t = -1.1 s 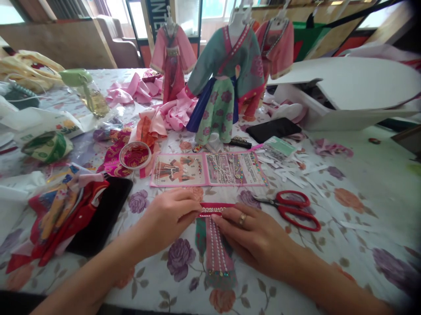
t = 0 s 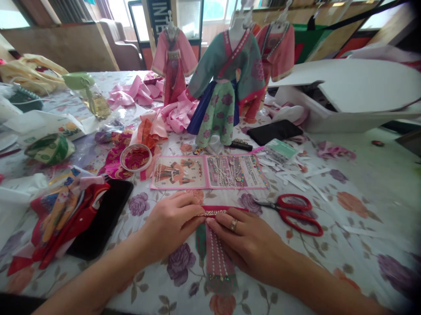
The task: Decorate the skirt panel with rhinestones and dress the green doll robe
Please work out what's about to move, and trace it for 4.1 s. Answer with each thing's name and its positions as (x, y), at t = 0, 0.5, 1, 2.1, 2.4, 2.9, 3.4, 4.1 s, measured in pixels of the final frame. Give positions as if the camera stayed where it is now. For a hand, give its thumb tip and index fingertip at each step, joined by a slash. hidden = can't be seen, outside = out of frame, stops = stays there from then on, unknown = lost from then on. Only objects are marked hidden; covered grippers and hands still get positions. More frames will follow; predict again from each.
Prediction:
left hand: (203, 215)/(207, 216) (199, 215)/(206, 218) (202, 231)/(201, 230) (202, 231)/(206, 223) (206, 234)/(206, 225) (206, 236)/(210, 224) (205, 229)/(209, 217) (206, 230)/(216, 218)
right hand: (219, 235)/(211, 229) (221, 233)/(206, 220) (217, 236)/(204, 224) (222, 232)/(205, 221) (221, 234)/(206, 226) (224, 231)/(205, 223) (226, 228)/(209, 222) (234, 227)/(213, 223)

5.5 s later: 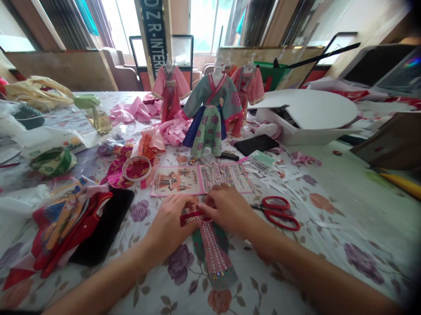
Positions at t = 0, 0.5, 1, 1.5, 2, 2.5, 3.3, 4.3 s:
pink and green beaded skirt panel with red waistband: (212, 248) (208, 245) (210, 242) (212, 243) (211, 241) (210, 239) (213, 243) (215, 261)
left hand: (197, 218)/(195, 207) (194, 213)/(198, 210) (193, 213)/(197, 203) (196, 215)/(200, 208) (196, 214)/(198, 206) (197, 207)/(200, 205) (192, 218)/(195, 209) (192, 233)/(192, 222)
right hand: (200, 205)/(210, 210) (203, 207)/(205, 214) (277, 176)/(274, 180) (229, 211)/(217, 206) (236, 214)/(238, 222) (304, 184)/(294, 186) (215, 218)/(216, 220) (243, 242)/(249, 252)

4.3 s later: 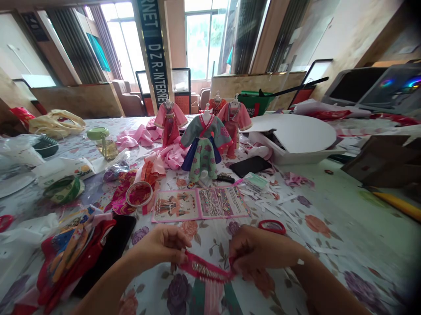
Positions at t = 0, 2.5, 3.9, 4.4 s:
pink and green beaded skirt panel with red waistband: (212, 292) (214, 282) (212, 282) (209, 274)
pink rhinestone sticker sheet: (199, 204) (365, 166) hidden (306, 209)
left hand: (188, 262)/(188, 250) (190, 228)/(195, 226) (188, 246)/(190, 240) (191, 241)/(192, 226)
right hand: (236, 271)/(243, 282) (416, 183)/(405, 195) unknown

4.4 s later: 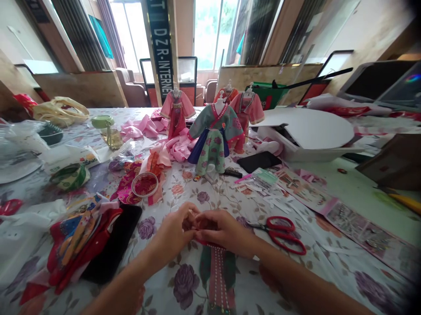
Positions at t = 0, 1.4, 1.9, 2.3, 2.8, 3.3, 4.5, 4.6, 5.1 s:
left hand: (198, 233)/(200, 218) (205, 226)/(203, 217) (203, 227)/(204, 221) (204, 227)/(204, 221) (204, 225)/(203, 217) (204, 226)/(203, 217) (205, 227)/(203, 220) (205, 226)/(203, 221) (203, 224)/(203, 221)
right hand: (197, 234)/(196, 232) (207, 226)/(205, 231) stops

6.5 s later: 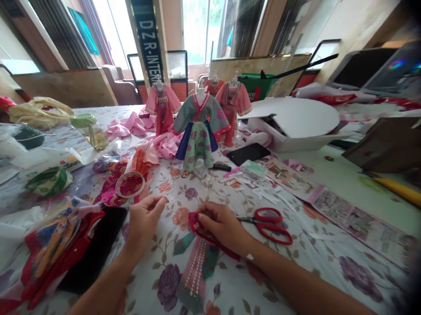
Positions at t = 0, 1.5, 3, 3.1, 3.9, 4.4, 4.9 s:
pink and green beaded skirt panel with red waistband: (199, 256) (203, 254) (201, 142) (201, 140) (203, 140) (200, 137) (199, 136)
left hand: (169, 200)/(170, 200) (201, 227)/(198, 218) (187, 129)/(187, 126) (188, 129)/(188, 127) (196, 131)/(193, 132) (190, 125)/(187, 126) (186, 121)/(185, 125)
right hand: (199, 216)/(197, 221) (200, 214)/(197, 217) (218, 124)/(214, 130) (215, 124)/(213, 131) (213, 123)/(209, 126) (216, 122)/(212, 124) (216, 119)/(213, 124)

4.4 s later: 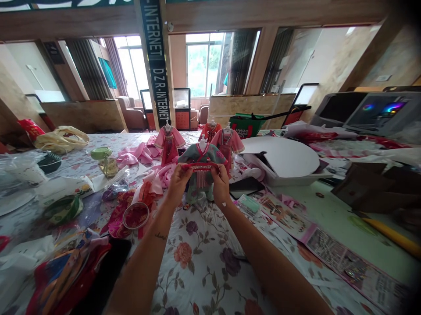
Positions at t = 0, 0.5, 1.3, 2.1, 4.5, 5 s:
pink and green beaded skirt panel with red waistband: (201, 178) (200, 177) (200, 177) (201, 176) (206, 182) (208, 183)
right hand: (213, 167)/(210, 167) (214, 165)/(211, 167) (211, 162)/(211, 165) (210, 161)/(210, 160) (200, 159)/(200, 160) (200, 159)/(200, 160)

